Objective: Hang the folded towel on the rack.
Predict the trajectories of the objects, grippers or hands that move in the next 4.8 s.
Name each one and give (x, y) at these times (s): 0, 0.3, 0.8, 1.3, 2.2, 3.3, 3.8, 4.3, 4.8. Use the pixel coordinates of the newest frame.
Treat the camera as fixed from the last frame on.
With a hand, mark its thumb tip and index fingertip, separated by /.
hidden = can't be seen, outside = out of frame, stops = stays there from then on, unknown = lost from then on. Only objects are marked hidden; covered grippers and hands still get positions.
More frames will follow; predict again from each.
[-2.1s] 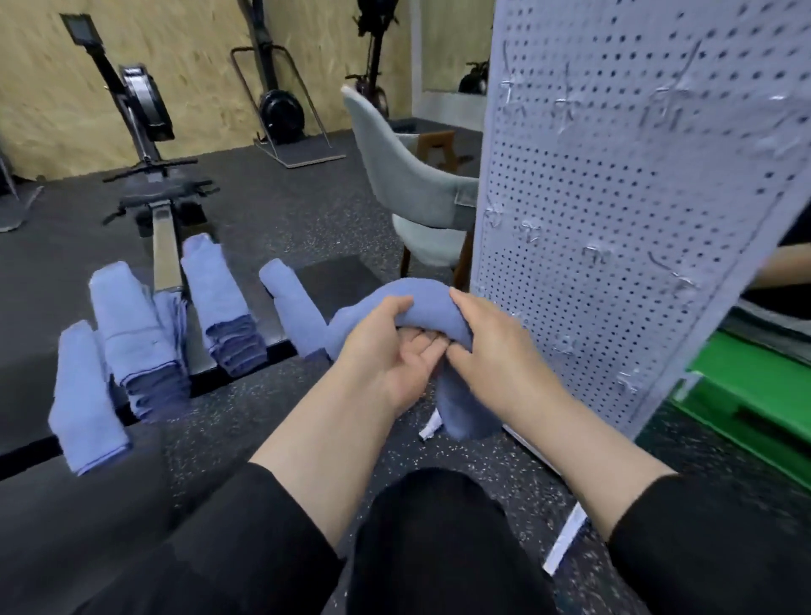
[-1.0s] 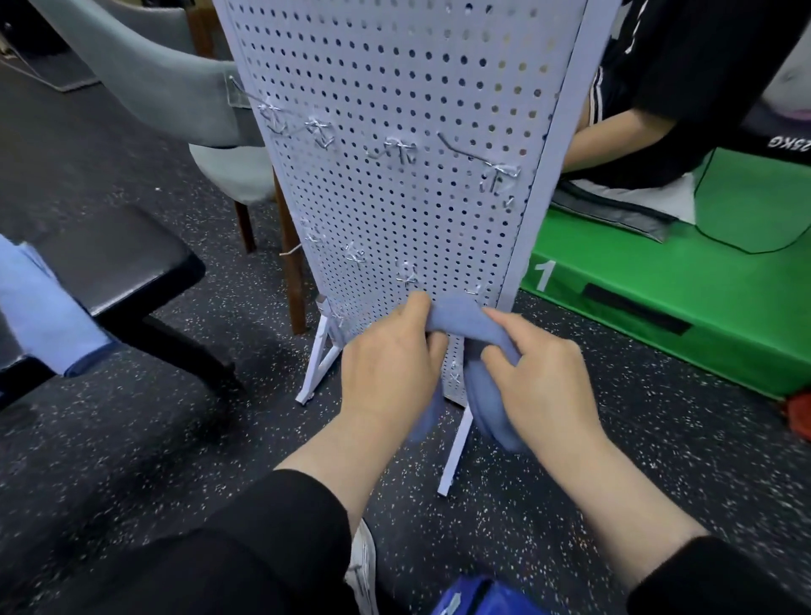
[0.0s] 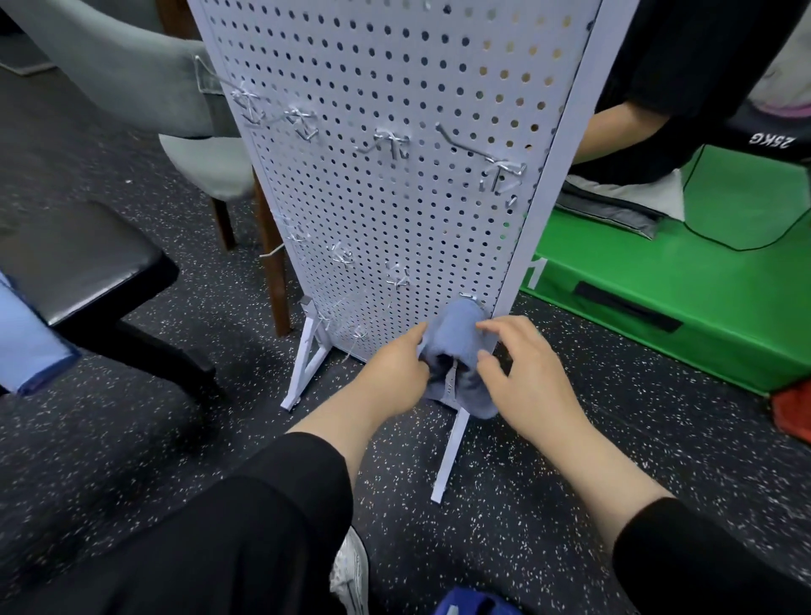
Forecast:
folded blue towel: (456, 336) (421, 354) stops
folded blue towel: (28, 342) (28, 342) (28, 342) outside outside (84, 387) (171, 340) (365, 315) (387, 280)
left hand: (413, 363)/(428, 322) (305, 330)/(319, 288) outside outside outside (15, 415)/outside (118, 359)/(87, 371) (319, 339)/(330, 313) (342, 297)/(356, 275)
right hand: (482, 356)/(478, 330) (408, 288)/(393, 280) outside outside/(65, 337) outside (58, 430)/(65, 393) (168, 358)/(179, 336) (389, 333)/(376, 298) (413, 297)/(404, 272)

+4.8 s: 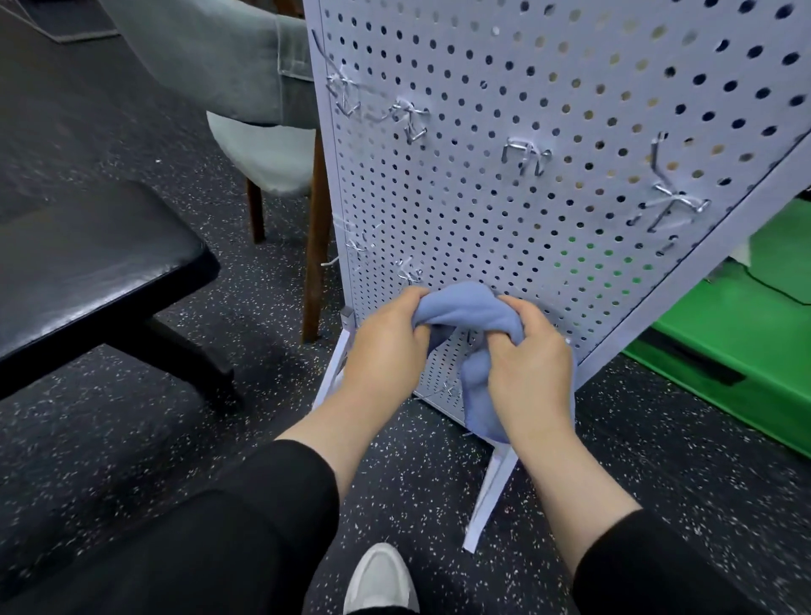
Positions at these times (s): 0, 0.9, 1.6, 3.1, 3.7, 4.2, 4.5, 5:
folded blue towel: (464, 308) (460, 330) (460, 330) hidden hidden (456, 355) stops
folded blue towel: outside outside outside outside outside outside outside (209, 399)
left hand: (415, 324)/(431, 300) (425, 343)/(438, 327) (423, 346)/(440, 316) outside outside unknown
right hand: (502, 334)/(492, 304) (478, 361)/(490, 335) (493, 349)/(494, 333) outside outside unknown

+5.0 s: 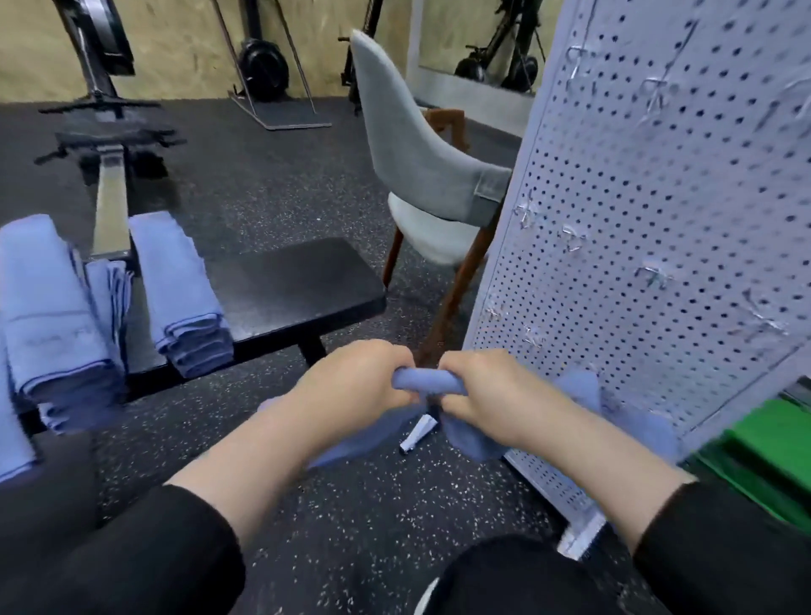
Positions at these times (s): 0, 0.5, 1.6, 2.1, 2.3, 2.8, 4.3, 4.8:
folded blue towel: (427, 380) (480, 383) (530, 338) (514, 359) (513, 363) stops
folded blue towel: (175, 273) (175, 273) (175, 273) (175, 273) (175, 273) (175, 273) (166, 212) (348, 320)
left hand: (416, 387)/(406, 383) (457, 385)/(462, 374) (497, 339)/(515, 327) (490, 379)/(502, 361) (493, 386)/(495, 379) (415, 363)/(426, 339) (78, 297)/(78, 270) (330, 308)/(306, 322)
right hand: (443, 396)/(456, 390) (501, 397)/(490, 367) (550, 357)/(556, 332) (519, 386)/(540, 354) (504, 392)/(529, 359) (467, 359)/(494, 319) (169, 158)/(162, 156) (393, 275)/(343, 272)

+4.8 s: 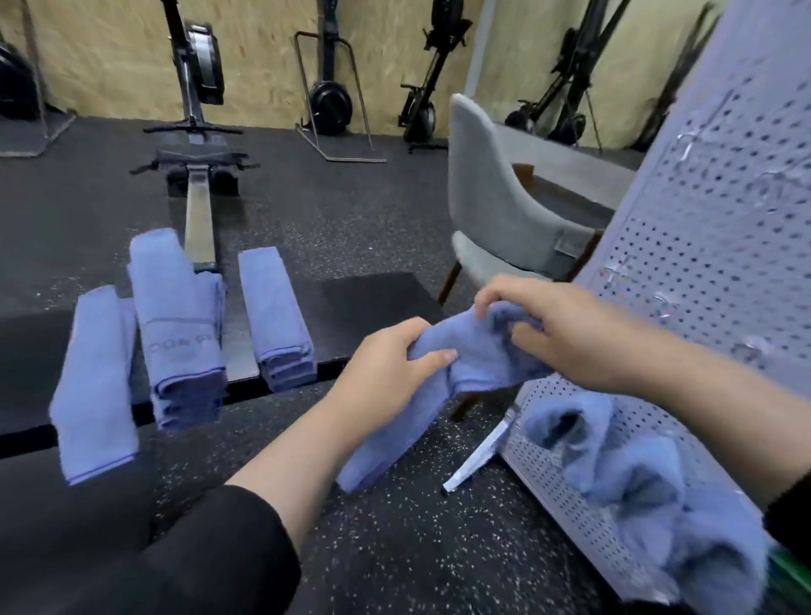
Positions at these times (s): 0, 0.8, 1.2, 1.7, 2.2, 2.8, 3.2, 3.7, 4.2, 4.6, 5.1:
folded blue towel: (456, 361) (526, 396) (548, 359) (545, 371) (533, 375) stops
folded blue towel: (274, 307) (274, 307) (274, 307) (274, 307) (274, 307) (274, 307) (274, 307) (254, 294) (373, 257) (603, 361) (807, 451)
left hand: (450, 350)/(429, 361) (509, 389)/(505, 384) (526, 348)/(536, 338) (518, 370)/(540, 356) (510, 406)/(514, 389) (239, 343)/(246, 334) (180, 370)/(183, 380) (195, 352)/(202, 356) (341, 282)/(299, 228) (580, 357)/(546, 371) (789, 449)/(739, 434)
right hand: (524, 329)/(483, 323) (553, 415)/(553, 404) (570, 379)/(576, 360) (549, 396)/(577, 367) (536, 375)/(555, 351) (300, 334)/(298, 319) (251, 339)/(264, 316) (270, 333)/(270, 332) (393, 186)/(362, 189) (691, 356)/(684, 344) outside

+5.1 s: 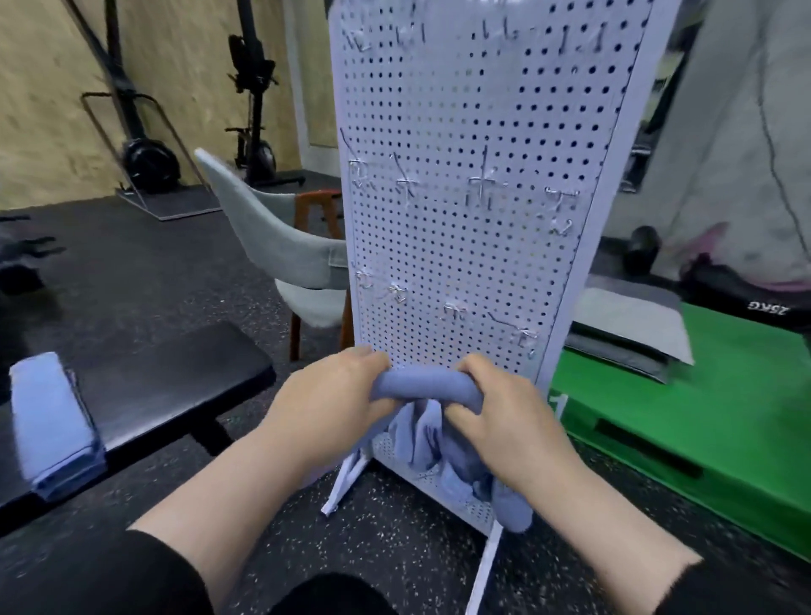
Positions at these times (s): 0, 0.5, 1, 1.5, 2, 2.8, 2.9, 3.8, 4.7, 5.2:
folded blue towel: (427, 383) (479, 289) (506, 334) (506, 336) (503, 304) (513, 353) stops
folded blue towel: (53, 418) (53, 418) (53, 418) (53, 418) (53, 418) (53, 418) (53, 418) (53, 418) (69, 358) (229, 424)
left hand: (405, 387)/(377, 388) (430, 330)/(430, 349) (476, 366)/(479, 384) (464, 359)/(470, 364) (454, 339)/(458, 353) (469, 397)/(477, 395) (447, 388)/(447, 366) outside outside (170, 444)/(142, 471)
right hand: (451, 401)/(458, 392) (526, 282)/(503, 260) (545, 346)/(521, 329) (552, 352)/(524, 340) (544, 308)/(527, 277) (520, 369)/(526, 367) (505, 360)/(503, 365) (6, 479)/(35, 440) (16, 301)/(1, 304) (234, 368)/(174, 397)

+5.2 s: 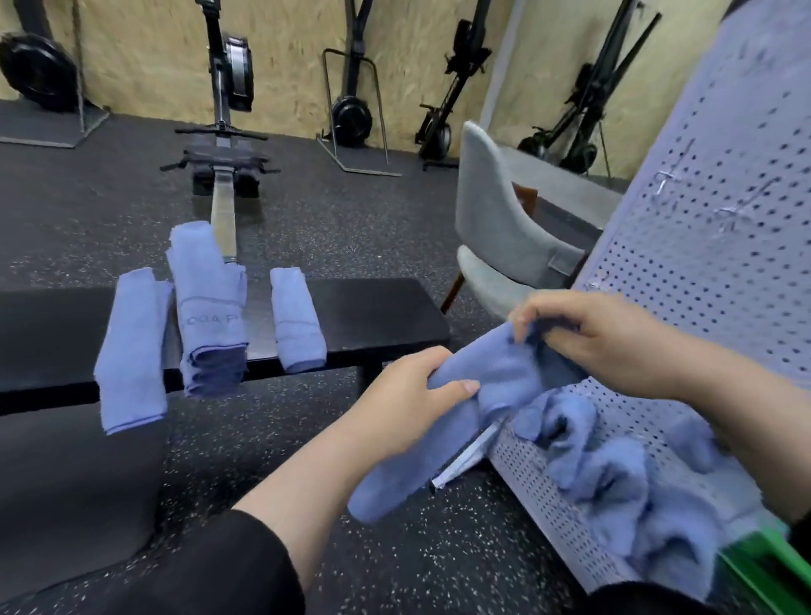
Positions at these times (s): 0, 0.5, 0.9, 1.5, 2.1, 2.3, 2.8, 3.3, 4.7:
folded blue towel: (475, 380) (565, 385) (602, 356) (692, 349) (700, 360) (705, 358) (687, 370) (679, 373) hidden
left hand: (472, 382)/(439, 393) (579, 393)/(565, 385) (627, 352)/(607, 355) (685, 336)/(717, 328) (686, 341)/(723, 338) (687, 347)/(723, 332) (673, 363)/(709, 347) (644, 413)/(661, 391) (249, 366)/(250, 359)
right hand: (556, 341)/(518, 347) (603, 407)/(637, 416) (649, 377)/(657, 355) (744, 388)/(778, 349) (717, 392)/(780, 351) (741, 418)/(777, 356) (710, 414)/(755, 362) (698, 390)/(766, 360) (285, 371)/(294, 326)

